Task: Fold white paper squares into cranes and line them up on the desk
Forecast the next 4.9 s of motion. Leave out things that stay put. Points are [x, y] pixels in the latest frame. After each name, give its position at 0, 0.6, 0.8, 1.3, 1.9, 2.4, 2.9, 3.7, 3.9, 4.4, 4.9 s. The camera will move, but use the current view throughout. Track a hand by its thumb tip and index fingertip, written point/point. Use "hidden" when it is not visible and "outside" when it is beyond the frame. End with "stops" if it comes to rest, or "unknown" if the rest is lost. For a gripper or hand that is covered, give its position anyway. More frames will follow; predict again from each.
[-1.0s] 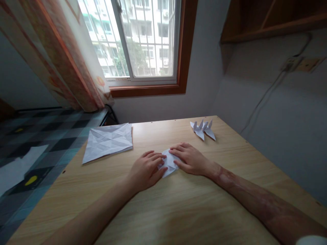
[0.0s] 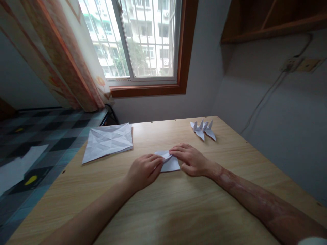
left hand: [162, 164]/[166, 164] [161, 156]/[161, 161] [161, 160]/[165, 162] [168, 164]/[168, 161] [164, 165]/[170, 156] [162, 164]/[169, 156] [161, 162]/[165, 153] [164, 167]/[166, 157] [164, 167]/[165, 156] [168, 172]/[168, 166] [168, 174]/[169, 169]
right hand: [183, 165]/[168, 156] [177, 155]/[175, 156] [177, 151]/[176, 152] [173, 167]/[169, 159] [175, 159]/[172, 148] [174, 162]/[168, 161] [178, 167]/[170, 170] [175, 166]/[169, 167] [176, 166]/[169, 167] [177, 174]/[168, 165] [174, 168]/[170, 167]

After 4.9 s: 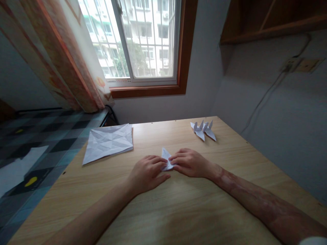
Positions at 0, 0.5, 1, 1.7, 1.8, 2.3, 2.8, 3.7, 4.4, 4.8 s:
left hand: [169, 174]/[170, 169] [166, 166]/[165, 170] [161, 164]/[167, 163] [166, 174]/[166, 176] [166, 176]/[168, 177] [167, 172]/[165, 173] [166, 172]/[167, 173] [162, 167]/[162, 171] [164, 173]/[173, 170] [166, 171]/[168, 171]
right hand: [174, 168]/[171, 168] [174, 164]/[176, 167] [174, 162]/[173, 164] [175, 167]/[172, 170] [176, 168]/[172, 170] [177, 167]/[178, 171] [180, 170]/[177, 172] [181, 167]/[182, 173] [176, 166]/[174, 168] [173, 167]/[173, 159]

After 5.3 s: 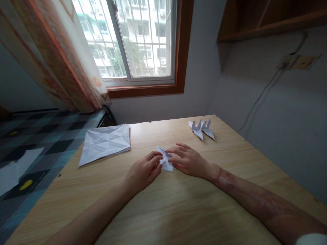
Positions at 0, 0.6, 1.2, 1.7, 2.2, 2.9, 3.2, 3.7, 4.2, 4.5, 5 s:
white origami paper square: [166, 160] [167, 158] [168, 158] [169, 159] [164, 156] [165, 156] [167, 165] [161, 170] stops
left hand: [161, 165]/[165, 161] [161, 162]/[159, 163] [165, 171]/[166, 167] [156, 164]/[164, 166] [164, 166]/[163, 161] [158, 164]/[161, 164] [158, 162]/[158, 161] [162, 161]/[155, 165] [165, 167]/[160, 167] [164, 161]/[160, 167] [160, 157]/[159, 165]
right hand: [173, 163]/[168, 163] [174, 158]/[173, 156] [174, 158]/[171, 150] [175, 171]/[168, 148] [174, 182]/[162, 166] [175, 161]/[169, 153] [178, 153]/[172, 153] [172, 168]/[174, 169] [171, 169]/[172, 167] [170, 171]/[171, 168] [173, 177]/[161, 169]

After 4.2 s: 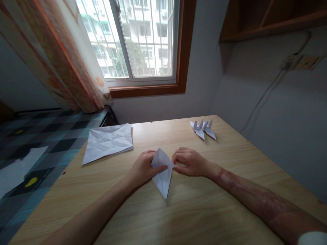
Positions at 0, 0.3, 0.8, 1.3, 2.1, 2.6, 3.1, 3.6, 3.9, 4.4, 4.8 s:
white origami paper square: [162, 171] [163, 170] [162, 170] [162, 169] [164, 173] [164, 177] [169, 161] [167, 163] [166, 166] [167, 164] [170, 163]
left hand: [168, 166]/[163, 167] [166, 161]/[162, 167] [162, 156]/[162, 164] [163, 158]/[162, 164] [165, 164]/[163, 165] [161, 210]/[173, 173] [163, 168]/[167, 168] [166, 160]/[164, 163] [165, 163]/[162, 153] [156, 159]/[155, 156] [167, 167]/[164, 162]
right hand: [173, 169]/[175, 166] [172, 170]/[173, 167] [175, 177]/[164, 168] [177, 177]/[166, 173] [174, 174]/[168, 168] [173, 170]/[171, 165] [176, 161]/[171, 161] [175, 160]/[172, 156] [173, 164]/[173, 151] [177, 157]/[176, 157] [177, 157]/[175, 150]

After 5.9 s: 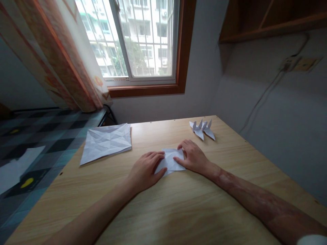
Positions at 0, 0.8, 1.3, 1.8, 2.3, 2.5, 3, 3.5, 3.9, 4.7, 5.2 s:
white origami paper square: [171, 161] [172, 159] [171, 160] [173, 163] [171, 162] [170, 163] [165, 160] [168, 162] [169, 165] [160, 171] [159, 172]
left hand: [165, 169]/[166, 160] [165, 166]/[168, 161] [162, 163]/[170, 158] [161, 165]/[170, 161] [162, 165]/[166, 167] [165, 168]/[166, 168] [163, 169]/[164, 167] [162, 165]/[165, 166] [166, 170]/[165, 167] [162, 158]/[159, 163] [156, 151]/[153, 161]
right hand: [176, 157]/[179, 151] [179, 156]/[175, 152] [176, 169]/[171, 161] [178, 158]/[181, 164] [176, 166]/[168, 160] [174, 173]/[165, 163] [174, 176]/[170, 171] [181, 149]/[174, 150] [176, 155]/[174, 156] [173, 169]/[166, 166] [174, 178]/[161, 176]

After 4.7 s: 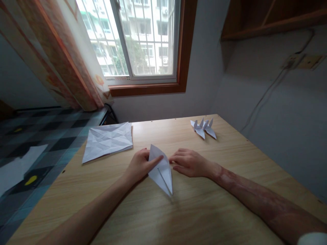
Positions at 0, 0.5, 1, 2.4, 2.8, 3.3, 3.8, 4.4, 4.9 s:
white origami paper square: [161, 169] [160, 171] [162, 170] [168, 159] [168, 159] [168, 161] stops
left hand: [163, 156]/[160, 162] [157, 150]/[154, 160] [157, 154]/[150, 148] [165, 166]/[162, 164] [165, 167]/[167, 160] [163, 163]/[166, 163] [165, 168]/[169, 164] [163, 164]/[169, 161] [168, 175]/[170, 166]
right hand: [174, 168]/[167, 164] [175, 176]/[162, 175] [174, 176]/[171, 174] [178, 169]/[173, 164] [175, 164]/[173, 164] [175, 159]/[172, 160] [178, 164]/[173, 168] [177, 167]/[170, 163] [173, 167]/[173, 168]

